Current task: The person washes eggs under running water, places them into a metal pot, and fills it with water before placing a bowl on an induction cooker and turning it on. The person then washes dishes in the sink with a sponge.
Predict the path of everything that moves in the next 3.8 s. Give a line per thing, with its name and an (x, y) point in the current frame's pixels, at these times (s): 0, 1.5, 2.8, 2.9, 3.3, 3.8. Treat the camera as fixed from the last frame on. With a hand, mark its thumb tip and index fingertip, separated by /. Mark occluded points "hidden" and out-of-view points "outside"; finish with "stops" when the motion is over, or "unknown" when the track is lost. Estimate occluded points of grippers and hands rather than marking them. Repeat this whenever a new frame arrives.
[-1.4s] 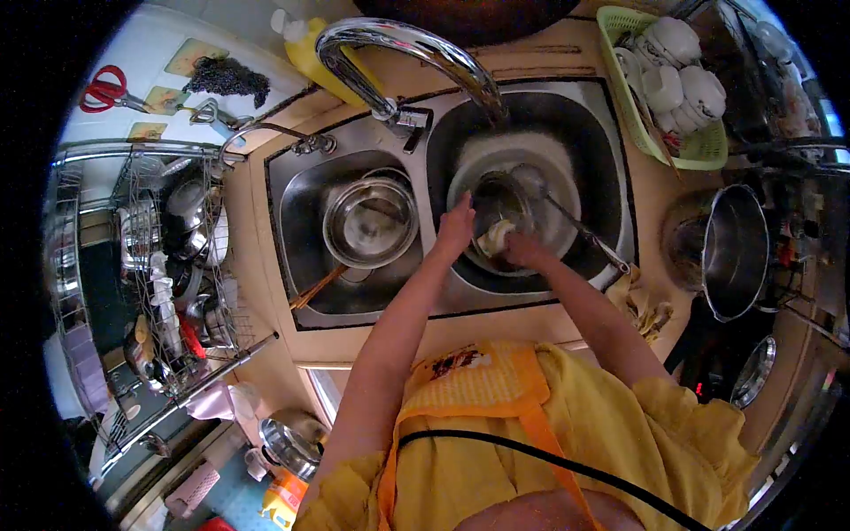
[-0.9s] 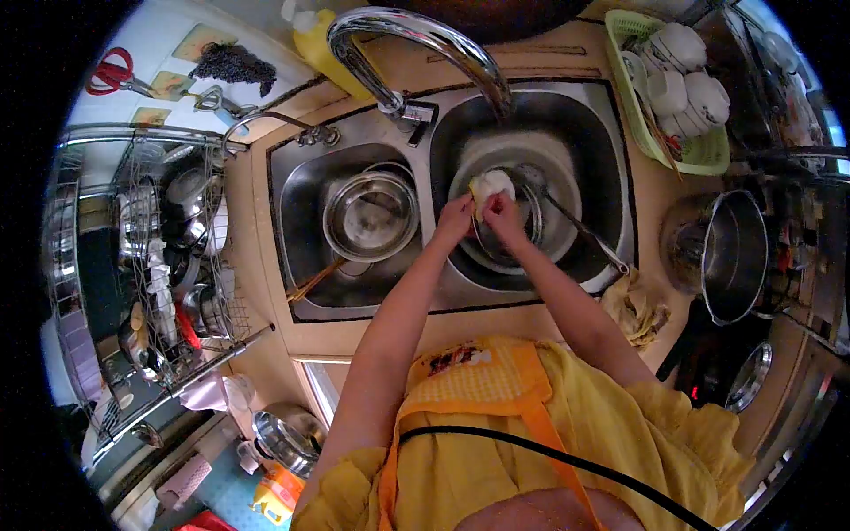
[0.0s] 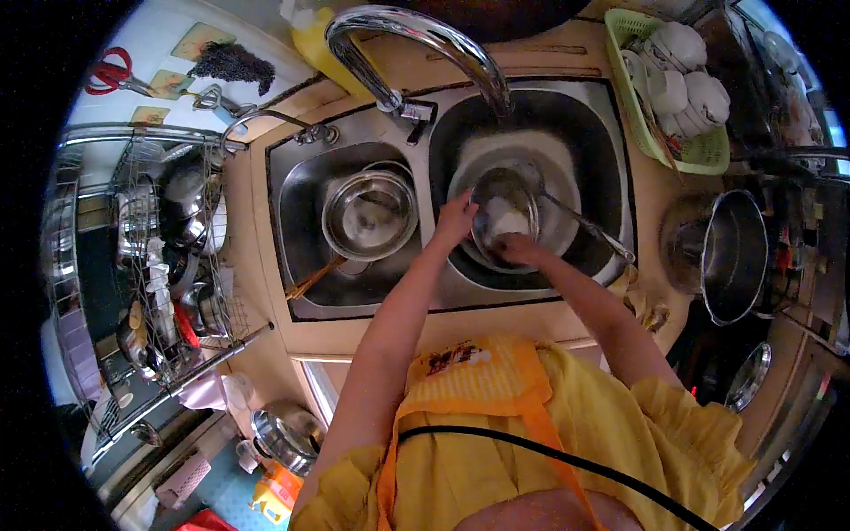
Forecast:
pale yellow dish sponge: (506, 226) (486, 199) hidden hidden hidden (484, 213)
left hand: (476, 207)/(471, 191) (482, 218)/(472, 199) (486, 221)/(475, 193) (487, 220)/(475, 194) (485, 219)/(476, 192) (472, 205)/(473, 199)
right hand: (502, 254)/(500, 245) (485, 212)/(484, 198) (500, 223)/(500, 204) (496, 242)/(494, 225) (497, 207)/(499, 187) (486, 229)/(484, 213)

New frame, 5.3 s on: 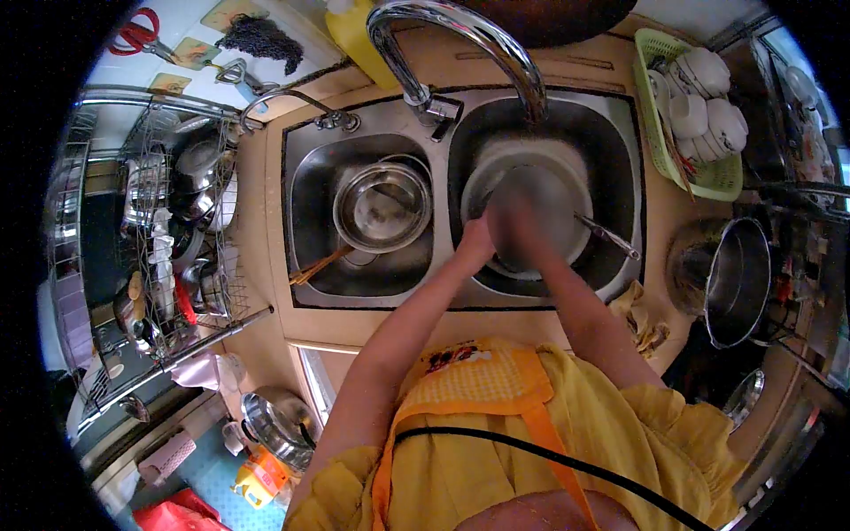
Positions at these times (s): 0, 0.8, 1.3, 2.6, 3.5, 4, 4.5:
small stainless steel bowl: (518, 212) (522, 244) (518, 238) (501, 208) (493, 222) (504, 233) (381, 232)
pale yellow dish sponge: hidden (542, 215) (542, 194) (548, 227) (542, 225) (548, 181) (532, 245)
left hand: (501, 226)/(495, 196) (509, 229)/(503, 219) (518, 218)/(515, 210) (458, 187)/(474, 184) (463, 200)/(478, 204) (487, 201)/(491, 216) (410, 274)/(410, 249)
right hand: (504, 224)/(506, 202) (536, 234)/(539, 202) (532, 190)/(546, 177) (547, 237)/(556, 214) (545, 219)/(545, 213) (553, 180)/(552, 168) (541, 235)/(542, 222)

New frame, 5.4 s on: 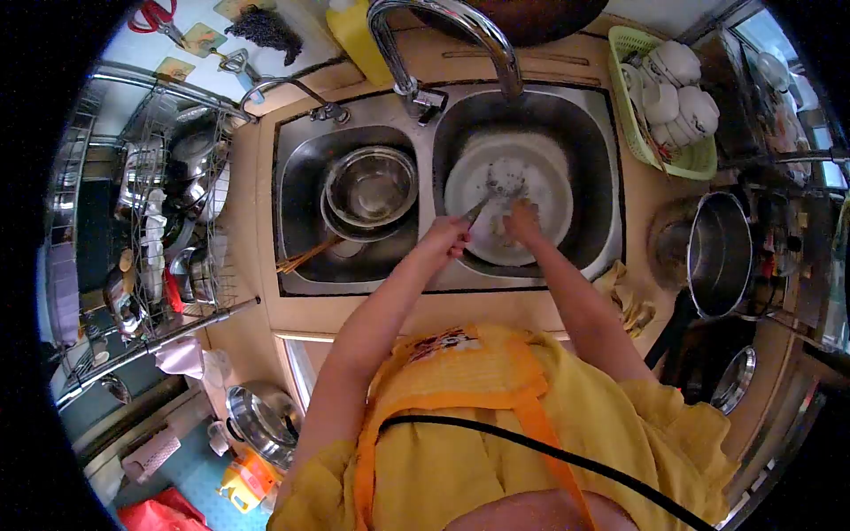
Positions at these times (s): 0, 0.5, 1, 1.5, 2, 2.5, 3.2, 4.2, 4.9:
pale yellow dish sponge: (511, 228) (504, 221) (482, 194) (506, 193) (494, 189) (511, 207) (500, 199) (500, 180) (531, 191)
long-handled steel ladle: (475, 212) (476, 207) (470, 213) (482, 217) (476, 214) (481, 220) (480, 228) (478, 234) (458, 220)
left hand: (468, 222)/(470, 226) (460, 220)/(468, 211) (470, 216)/(473, 205) (470, 240)/(469, 238) (465, 240)/(470, 234) (463, 251)/(465, 238) (475, 252)/(470, 254) (482, 264)/(482, 271) (436, 252)/(431, 258)
right hand: (498, 223)/(504, 204) (505, 221)/(505, 209) (479, 198)/(486, 184) (517, 201)/(513, 182) (498, 205)/(501, 192) (518, 215)/(519, 212) (506, 205)/(489, 194) (505, 173)/(498, 173) (531, 191)/(534, 173)

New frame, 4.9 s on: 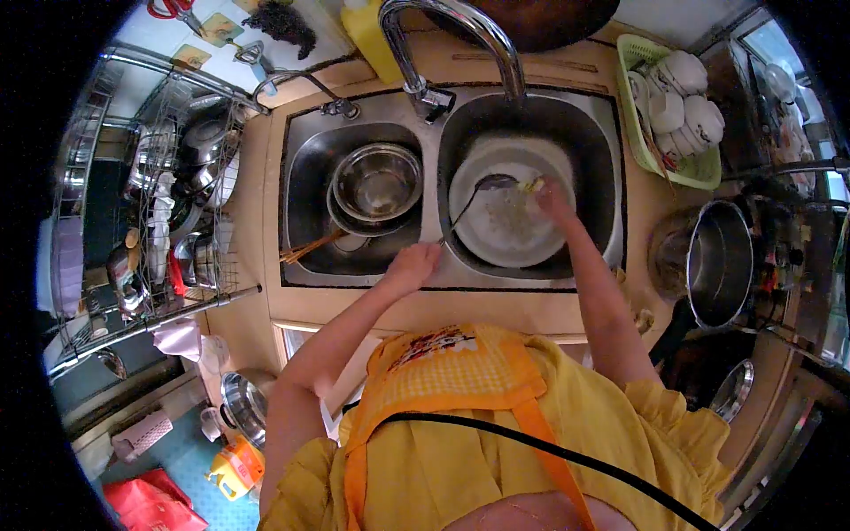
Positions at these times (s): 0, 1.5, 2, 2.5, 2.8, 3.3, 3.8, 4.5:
pale yellow dish sponge: (534, 194) (519, 185) (475, 220) (502, 232) (518, 239) stops
long-handled steel ladle: (460, 218) (484, 225) (470, 232) (479, 234) (483, 241) (463, 245) (471, 250) (468, 238)
left hand: (436, 249)/(432, 254) (474, 254)/(471, 261) (469, 247)/(465, 251) (472, 261)/(467, 267) (463, 280)/(460, 281) (429, 293)/(434, 287) (425, 298)/(431, 296) (437, 288)/(441, 291)
right hand: (534, 195)/(538, 177) (518, 188)/(525, 180) (481, 235)/(476, 227) (504, 195)/(509, 183) (493, 183)/(493, 182) (493, 189)/(499, 166) (505, 183)/(514, 163) (533, 159)/(519, 159)

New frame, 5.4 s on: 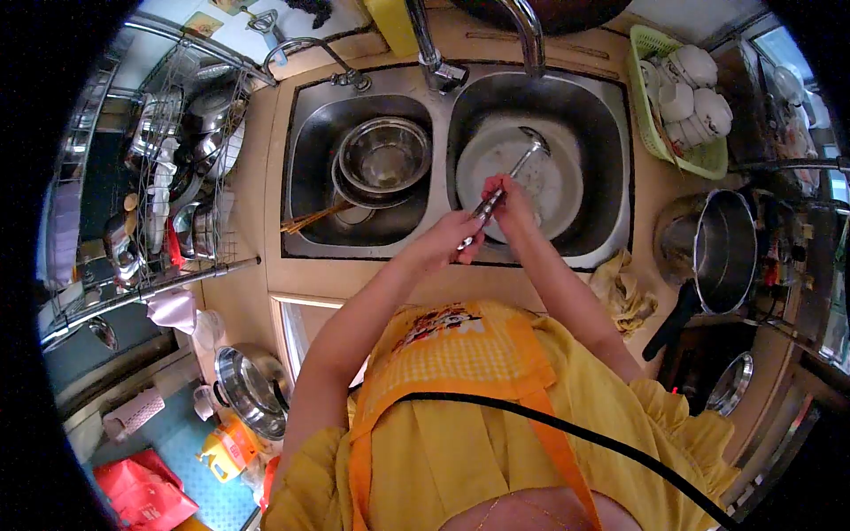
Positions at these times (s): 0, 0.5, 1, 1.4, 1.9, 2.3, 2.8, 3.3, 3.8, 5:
pale yellow dish sponge: (534, 212) (534, 212) (535, 195) (513, 176) (518, 158) (523, 177) (512, 172) (540, 146) (526, 185) hidden
long-handled steel ladle: (505, 185) (500, 186) (497, 176) (500, 176) (500, 182) (505, 189) (499, 195) (510, 192) (505, 193) (374, 209)
left hand: (482, 218)/(482, 228) (482, 205)/(484, 220) (471, 198)/(479, 200) (470, 188)/(480, 185) (471, 188)/(486, 191) (487, 194)/(491, 192) (482, 195)/(496, 196) (491, 212)/(491, 209) (487, 220)/(489, 210) (364, 257)/(364, 239)
right hand: (505, 175)/(495, 177) (485, 197)/(474, 209) (523, 212)/(525, 191) (503, 193)/(512, 180) (509, 168)/(523, 152) (514, 172)/(528, 163) (499, 183)/(510, 171) (529, 161)/(540, 143) (529, 196)/(521, 186) (516, 211)/(517, 196)

